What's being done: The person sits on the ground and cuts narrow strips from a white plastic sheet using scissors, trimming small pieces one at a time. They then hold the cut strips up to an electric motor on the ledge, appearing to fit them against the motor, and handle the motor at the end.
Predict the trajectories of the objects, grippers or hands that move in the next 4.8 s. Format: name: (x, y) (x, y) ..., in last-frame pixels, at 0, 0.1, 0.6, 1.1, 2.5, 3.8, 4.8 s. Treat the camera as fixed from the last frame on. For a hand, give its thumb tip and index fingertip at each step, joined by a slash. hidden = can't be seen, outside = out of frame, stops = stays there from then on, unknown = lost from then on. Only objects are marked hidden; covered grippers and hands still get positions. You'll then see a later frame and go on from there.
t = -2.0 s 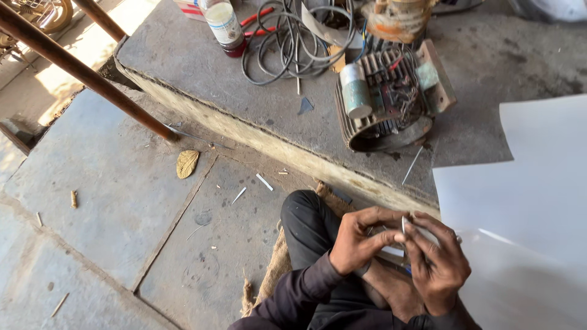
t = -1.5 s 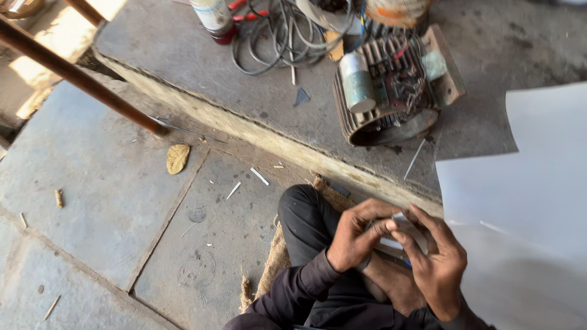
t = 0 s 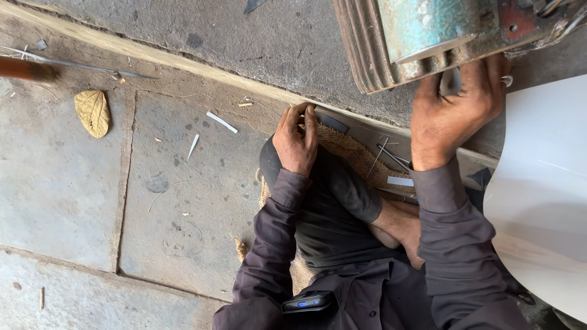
small white plastic piece: (449, 82) (445, 84) (451, 82) (446, 95) hidden hidden hidden
right hand: (436, 56)/(460, 29) (434, 60)/(457, 34) (431, 49)/(453, 37) (430, 66)/(485, 49) (436, 68)/(444, 68) (443, 80)/(461, 60) (413, 105)/(429, 95)

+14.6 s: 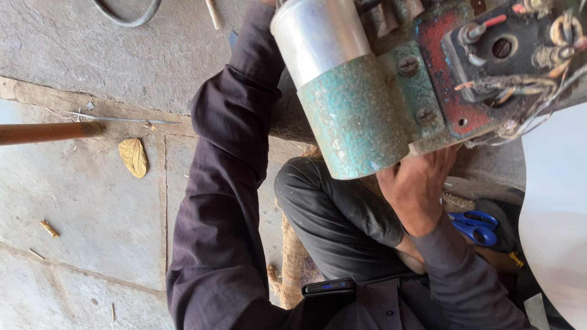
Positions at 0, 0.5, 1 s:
right hand: (386, 146)/(407, 123) (404, 145)/(411, 144) (429, 128)/(453, 107)

